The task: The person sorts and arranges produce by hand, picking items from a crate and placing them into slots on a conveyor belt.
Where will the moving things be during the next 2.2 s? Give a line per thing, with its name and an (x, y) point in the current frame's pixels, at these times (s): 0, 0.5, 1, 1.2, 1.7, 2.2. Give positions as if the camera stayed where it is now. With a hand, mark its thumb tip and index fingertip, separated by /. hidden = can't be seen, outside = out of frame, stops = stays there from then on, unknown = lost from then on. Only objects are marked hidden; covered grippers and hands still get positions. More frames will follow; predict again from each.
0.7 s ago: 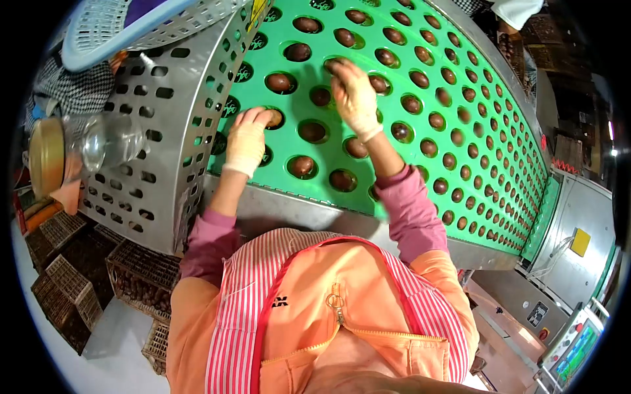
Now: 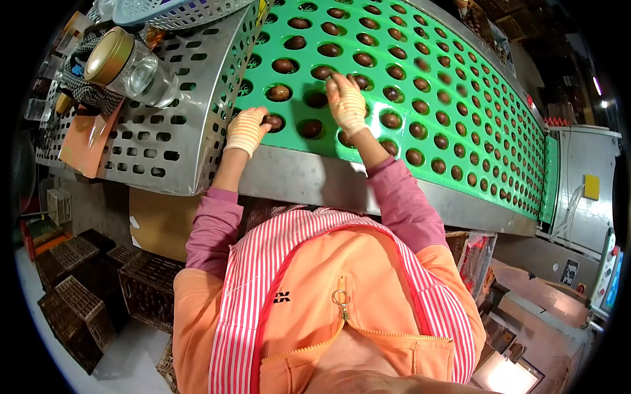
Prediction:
brown oval produce piece: (273, 123) (319, 130) hidden hidden hidden hidden
left hand: (265, 127)/(265, 115) (323, 130)/(321, 124) (302, 57)/(297, 50) (301, 57)/(305, 44) (360, 266)/(384, 252) (306, 316)/(321, 304)
right hand: (330, 84)/(331, 75) (429, 201)/(435, 193) (394, 263)/(410, 264) (387, 264)/(405, 264) (376, 324)/(400, 323) (322, 329)/(339, 323)

